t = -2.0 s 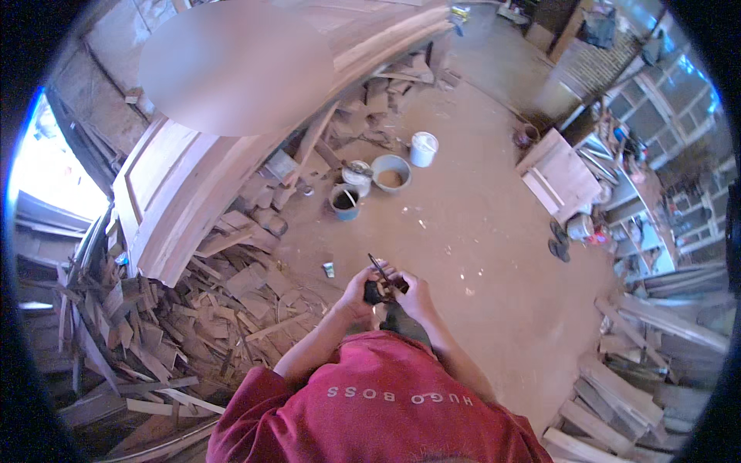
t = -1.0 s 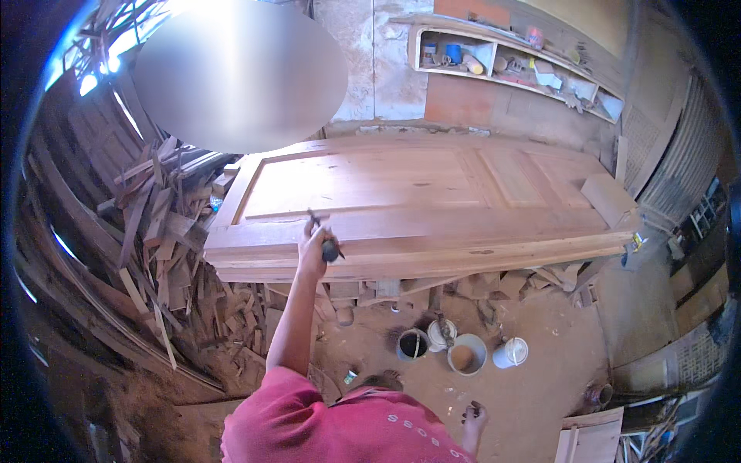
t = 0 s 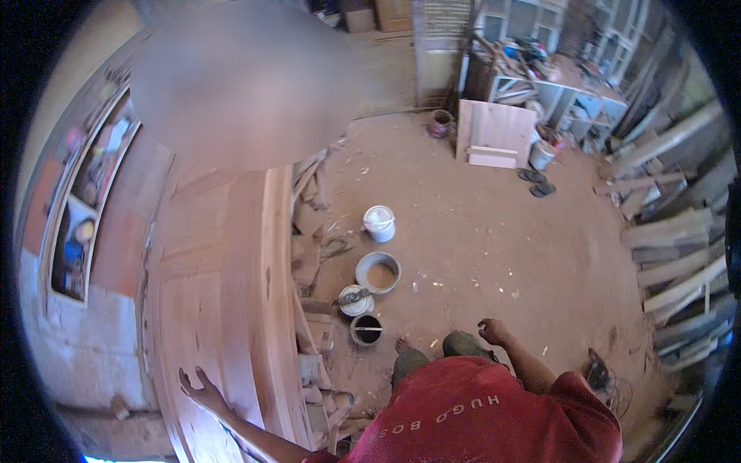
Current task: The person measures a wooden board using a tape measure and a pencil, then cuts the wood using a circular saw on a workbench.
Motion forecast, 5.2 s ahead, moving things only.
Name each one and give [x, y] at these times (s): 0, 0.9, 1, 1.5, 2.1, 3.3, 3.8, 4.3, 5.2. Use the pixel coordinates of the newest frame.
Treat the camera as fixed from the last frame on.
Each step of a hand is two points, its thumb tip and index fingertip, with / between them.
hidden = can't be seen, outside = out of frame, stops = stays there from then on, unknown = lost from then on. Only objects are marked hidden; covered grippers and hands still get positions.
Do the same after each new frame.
teal circular saw: [596, 373] [596, 373] [596, 373] [596, 373] [596, 373] [596, 373] [591, 362] [620, 384] [612, 401]
wooden saw guide fence with metal rod: hidden hidden hidden hidden [596, 352] [596, 352] [596, 352] [599, 371] [601, 419]
left hand: [199, 371]/[183, 369] [452, 306]/[449, 301] [479, 294]/[476, 290] [578, 276]/[568, 270] [621, 290]/[614, 285] [649, 355]/[647, 353] [645, 356]/[645, 354] [656, 347]/[654, 345] [668, 357]/[667, 357]
right hand: [478, 332]/[477, 325] [506, 405]/[503, 403] [516, 395]/[514, 392] [579, 375]/[571, 378] [583, 372]/[576, 372] [604, 392]/[601, 390] [586, 377]/[585, 374] [620, 390]/[612, 394] [615, 396]/[607, 401]

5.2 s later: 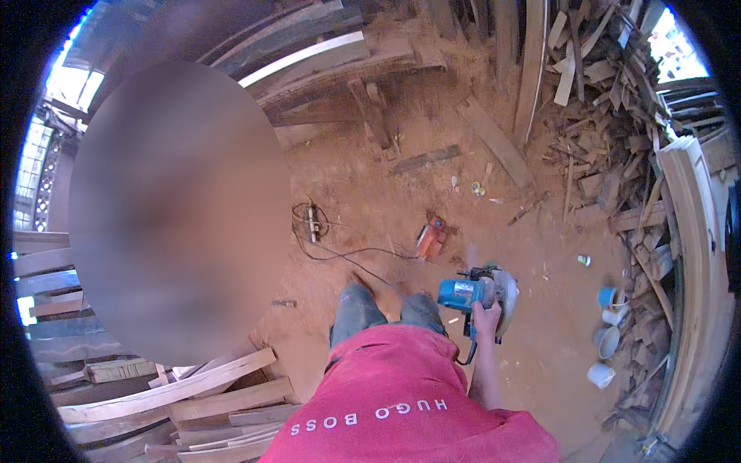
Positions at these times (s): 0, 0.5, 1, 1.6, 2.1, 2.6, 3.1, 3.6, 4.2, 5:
teal circular saw: [477, 294] [468, 283] [442, 212] [386, 87] [383, 81] [364, 75] [320, 71] [315, 81] [324, 65] [353, 71]
wooden saw guide fence with metal rod: [471, 258] [470, 247] [436, 167] [331, 81] [323, 84] [302, 99] [291, 117] [308, 130] [295, 122] [206, 162]
left hand: [316, 346]/[309, 341] [290, 338]/[284, 330] [264, 250]/[261, 239] [358, 101]/[353, 97] [358, 97]/[356, 111] [341, 98]/[355, 108] [333, 102]/[327, 113] [320, 127]/[336, 134] [314, 114]/[319, 119] [207, 175]/[202, 182]
right hand: [477, 303]/[485, 293] [472, 288]/[475, 290] [445, 223]/[451, 220] [383, 101]/[376, 76] [394, 105]/[370, 80] [391, 106]/[352, 86] [379, 100]/[340, 87] [374, 102]/[336, 90] [377, 67]/[355, 53] [392, 111]/[359, 100]

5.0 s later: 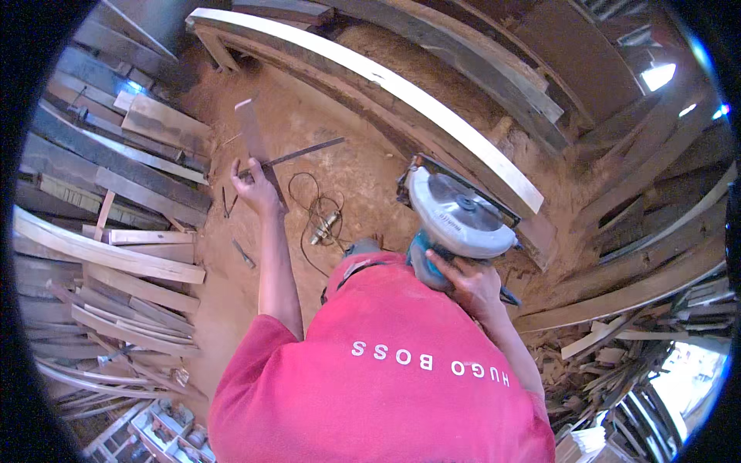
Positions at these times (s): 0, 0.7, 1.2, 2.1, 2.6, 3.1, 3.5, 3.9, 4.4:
teal circular saw: [454, 222] [438, 215] [440, 218] [440, 213] [440, 211] [442, 210] stops
wooden saw guide fence with metal rod: [255, 145] [384, 55] [413, 67] [423, 85] [416, 122] [421, 122] [432, 123] [434, 112] [435, 123]
left hand: [248, 160]/[239, 159] [361, 31]/[354, 21] [404, 36]/[402, 29] [425, 56]/[420, 49] [425, 101]/[421, 95] [423, 99]/[416, 97] [438, 100]/[427, 96] [445, 90]/[433, 87] [440, 96]/[431, 93]
right hand: [445, 279]/[431, 252] [438, 273]/[408, 259] [438, 272]/[408, 258] [436, 268]/[406, 252] [438, 270]/[411, 251] stops

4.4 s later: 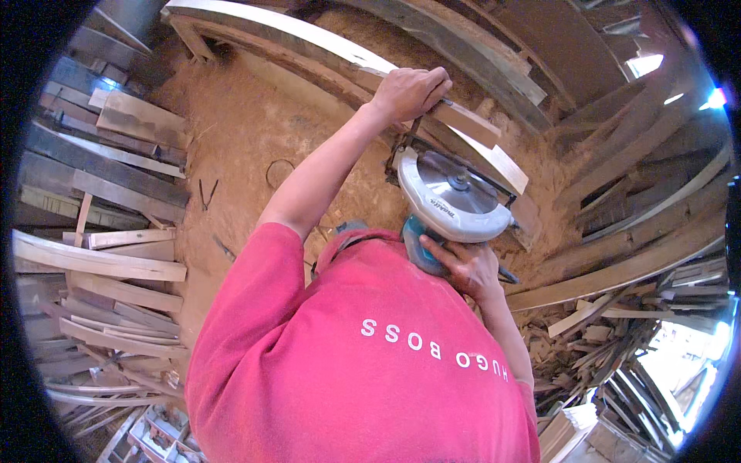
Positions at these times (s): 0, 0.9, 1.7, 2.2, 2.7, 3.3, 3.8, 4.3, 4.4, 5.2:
teal circular saw: [452, 203] [450, 202] [448, 202] [445, 205] [434, 212] [435, 213] [484, 210] [529, 227] [527, 226] [497, 228]
wooden saw guide fence with metal rod: [440, 111] [433, 116] [427, 136] [423, 130] [418, 135] [422, 134] [489, 136] [526, 163] stops
left hand: [447, 85]/[436, 81] [441, 94]/[429, 90] [431, 120]/[419, 117] [380, 182]/[379, 159] [375, 193]/[376, 164] [376, 192]/[379, 185] [425, 184]/[426, 178] [481, 215]/[480, 213] [480, 217]/[478, 216] [438, 222]/[435, 220]
right hand: [445, 259]/[421, 240] [439, 266]/[422, 239] [435, 267]/[420, 237] [426, 269]/[415, 235] [413, 273]/[413, 234] [407, 276]/[411, 234] [462, 268]/[470, 229] [546, 264]/[547, 233] [547, 261]/[548, 231] [537, 257]/[527, 228]

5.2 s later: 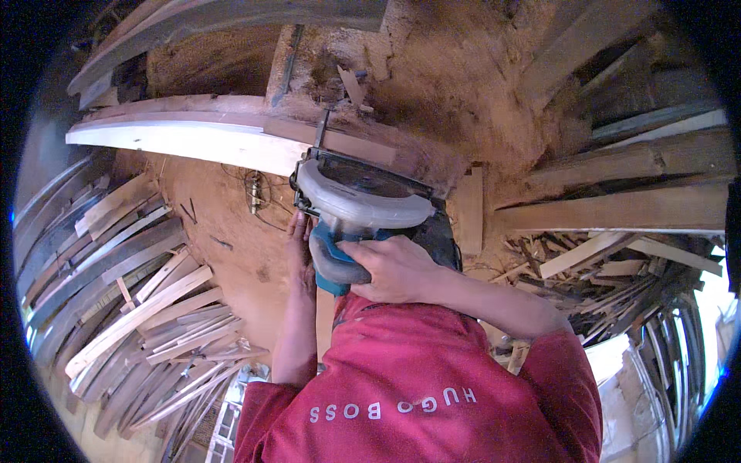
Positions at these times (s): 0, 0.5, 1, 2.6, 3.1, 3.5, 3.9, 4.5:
right hand: [356, 287]/[343, 241] [349, 289]/[336, 244] [353, 284]/[343, 242] [368, 269]/[342, 223] [369, 272]/[343, 223] stops

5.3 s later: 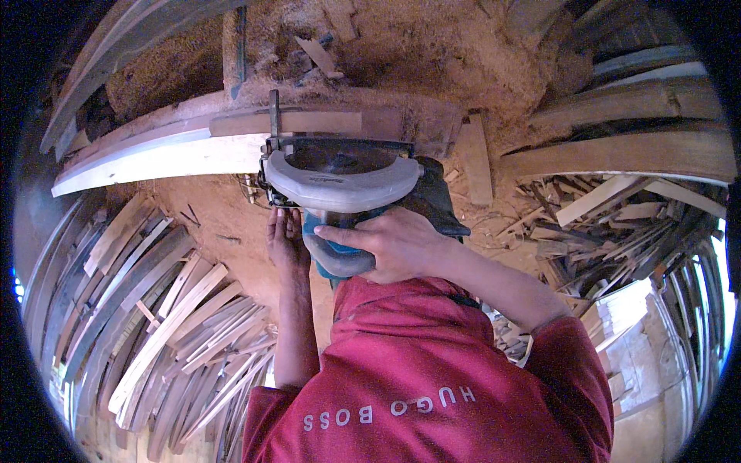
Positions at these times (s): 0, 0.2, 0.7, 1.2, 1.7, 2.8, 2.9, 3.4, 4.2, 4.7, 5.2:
teal circular saw: [338, 196] [339, 195] [338, 194] [339, 193] [340, 192] [341, 190] [341, 192] [341, 191] [347, 187] [422, 207] [411, 233]
wooden saw guide fence with metal rod: [284, 122] [285, 121] [285, 121] [285, 121] [285, 122] [286, 119] [285, 121] [285, 120] [287, 122] [326, 118] [286, 146]
left hand: [279, 212]/[278, 205] [279, 213]/[278, 205] [278, 212]/[279, 205] [280, 217]/[277, 208] [280, 200]/[276, 207] [280, 201]/[275, 210] [283, 198]/[277, 212] [284, 202]/[275, 201] [286, 207]/[283, 199] [326, 198]/[353, 209] [307, 214]/[312, 238]
right hand: [361, 273]/[317, 230] [358, 274]/[316, 229] [361, 272]/[317, 227] [363, 270]/[318, 225] [360, 268]/[318, 227] [362, 265]/[319, 222] [362, 268]/[320, 225] [364, 265]/[320, 224] [370, 263]/[330, 224] [456, 293]/[402, 273] [454, 302]/[395, 309]

